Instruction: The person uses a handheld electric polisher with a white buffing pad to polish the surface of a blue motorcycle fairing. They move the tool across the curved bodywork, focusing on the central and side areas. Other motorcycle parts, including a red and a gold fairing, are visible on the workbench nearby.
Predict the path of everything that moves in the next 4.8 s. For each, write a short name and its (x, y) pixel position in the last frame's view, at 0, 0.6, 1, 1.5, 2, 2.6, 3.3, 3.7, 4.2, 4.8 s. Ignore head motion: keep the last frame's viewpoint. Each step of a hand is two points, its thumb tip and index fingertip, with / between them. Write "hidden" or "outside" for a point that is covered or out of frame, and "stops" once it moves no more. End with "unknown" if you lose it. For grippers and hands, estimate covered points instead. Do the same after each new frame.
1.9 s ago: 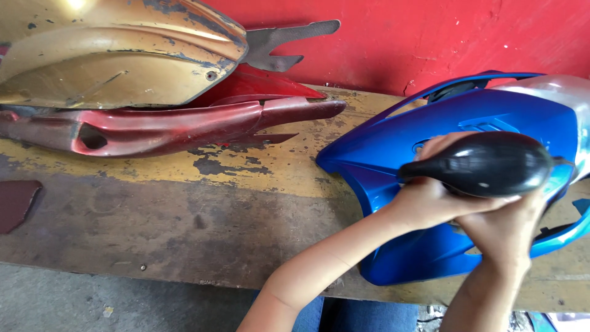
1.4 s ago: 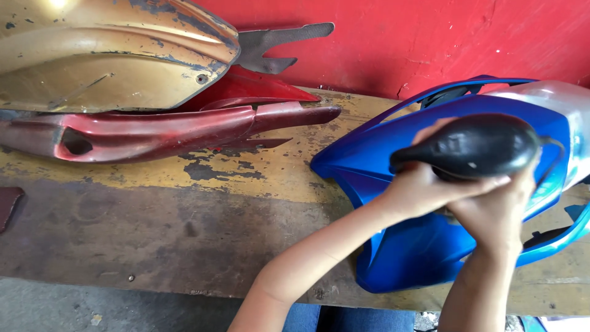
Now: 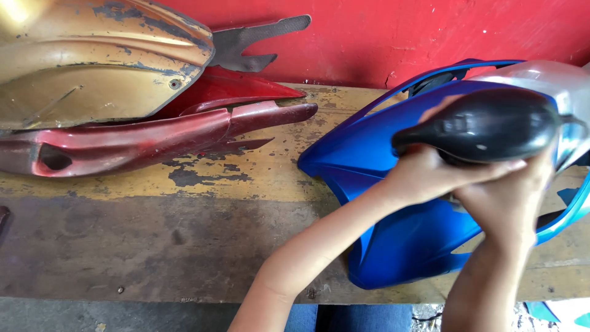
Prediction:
black electric polisher with white pad: (475, 136) (453, 149) (402, 142) (382, 136) (385, 146) (385, 167) (409, 229) (403, 238) (412, 268) (419, 284)
left hand: (510, 173)/(479, 117) (479, 183)/(458, 135) (432, 170)/(423, 136) (411, 166)/(409, 138) (408, 178)/(400, 142) (415, 200)/(392, 148) (425, 258)/(414, 204) (421, 255)/(408, 220) (427, 281)/(426, 251) (437, 302)/(436, 274)
right hand: (453, 160)/(517, 128) (433, 164)/(492, 131) (389, 158)/(433, 131) (368, 158)/(411, 127) (367, 164)/(414, 136) (368, 181)/(409, 156) (379, 246)/(428, 198) (381, 254)/(425, 215) (448, 261)/(441, 247) (460, 297)/(456, 270)

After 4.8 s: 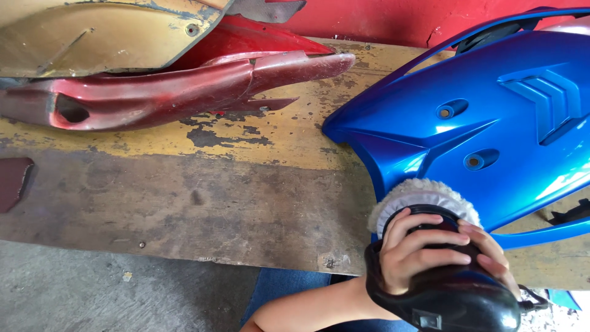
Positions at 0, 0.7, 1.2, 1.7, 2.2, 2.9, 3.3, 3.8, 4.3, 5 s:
black electric polisher with white pad: (442, 267) (441, 276) (428, 277) (439, 283) (472, 290) (492, 275) (509, 273) (519, 244) (518, 217) (505, 178)
left hand: (465, 289)/(466, 259) (460, 297)/(477, 292) (441, 297)/(453, 289) (460, 314)/(480, 312) (502, 320)/(527, 320) (532, 301)/(563, 297) (561, 290)/(573, 262) (545, 289)/(548, 228) (548, 282)/(551, 206) (534, 230)/(510, 153)
right hand: (487, 283)/(485, 255) (502, 292)/(484, 262) (479, 290)/(470, 267) (507, 312)/(486, 281) (551, 321)/(522, 294) outside/(557, 260) (582, 255)/(552, 232) (491, 244)/(580, 213) (487, 240)/(553, 202) (468, 193)/(540, 157)

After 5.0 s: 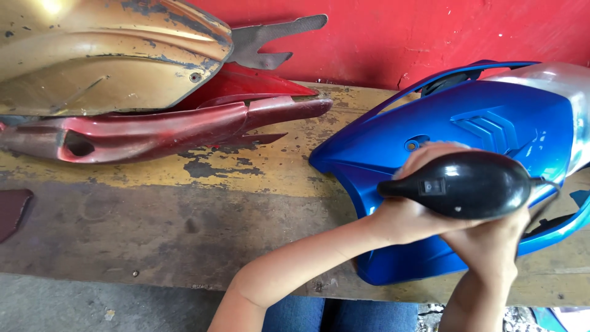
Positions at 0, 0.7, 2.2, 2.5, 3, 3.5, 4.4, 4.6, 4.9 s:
black electric polisher with white pad: (461, 184) (453, 149) (542, 187) (531, 170) (559, 198) (560, 219) (588, 207) outside (587, 206)
blue motorcycle fairing with headlight: (454, 161) (454, 161) (454, 161) (454, 161) (454, 161) (454, 161) (439, 149) (430, 148) (438, 158)
left hand: (482, 222)/(461, 165) (487, 184)/(460, 128) (562, 223)/(554, 167) (540, 207)/(540, 146) outside/(587, 173) outside/(583, 177) (345, 166)/(329, 167) (336, 159)/(326, 157) (340, 159)/(332, 156)
right hand: (437, 200)/(485, 168) (432, 174)/(497, 139) (489, 188)/(533, 166) (478, 182)/(540, 157) (540, 200)/(578, 180) outside/(581, 186) outside outside (589, 231)/outside

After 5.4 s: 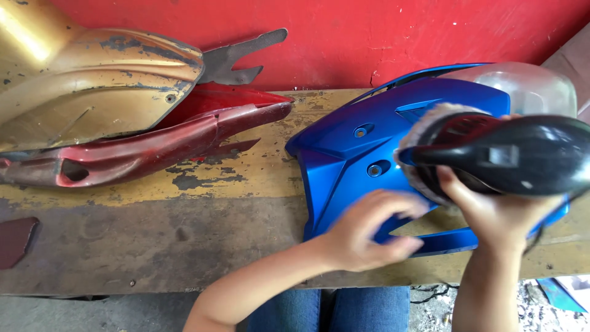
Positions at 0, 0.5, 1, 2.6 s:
black electric polisher with white pad: (498, 157) (479, 141) (469, 155) (411, 194)
left hand: (398, 230)/(398, 200) (493, 188)/(428, 89) (488, 201)/(475, 131) (431, 227)/(443, 156)
right hand: (451, 171)/(529, 134) (437, 159)/(500, 131) (432, 170)/(473, 141) (399, 219)/(426, 168)

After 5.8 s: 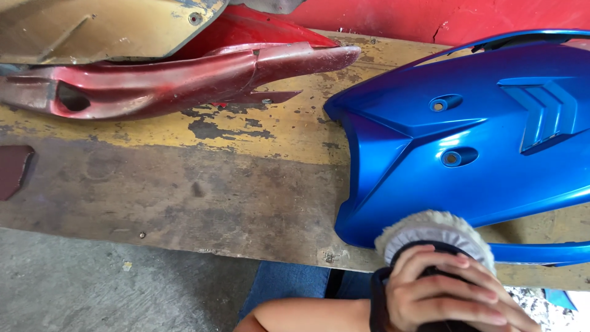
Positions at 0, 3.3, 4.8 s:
black electric polisher with white pad: (438, 277) (589, 269) outside
left hand: (462, 309)/(488, 305) outside outside
right hand: (467, 286)/(465, 266) outside (564, 219)/outside

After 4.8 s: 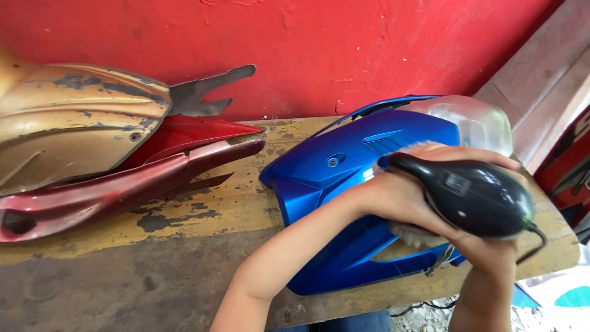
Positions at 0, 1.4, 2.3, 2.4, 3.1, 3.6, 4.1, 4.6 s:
black electric polisher with white pad: (459, 198) (470, 181) (478, 163) (467, 157) (472, 143) (474, 129) (485, 123) (479, 119)
left hand: (470, 242)/(508, 171) (465, 217)/(477, 178) (482, 199)/(499, 148) (477, 190)/(491, 146) (490, 167)/(501, 126) (490, 155)/(500, 126) (503, 149)/(510, 121) (498, 142)/(509, 110)
right hand: (434, 218)/(460, 182) (441, 199)/(475, 161) (456, 173)/(479, 143) (451, 165)/(472, 134) (461, 150)/(479, 121) (463, 135)/(485, 106) (474, 130)/(495, 98) (465, 123)/(486, 89)

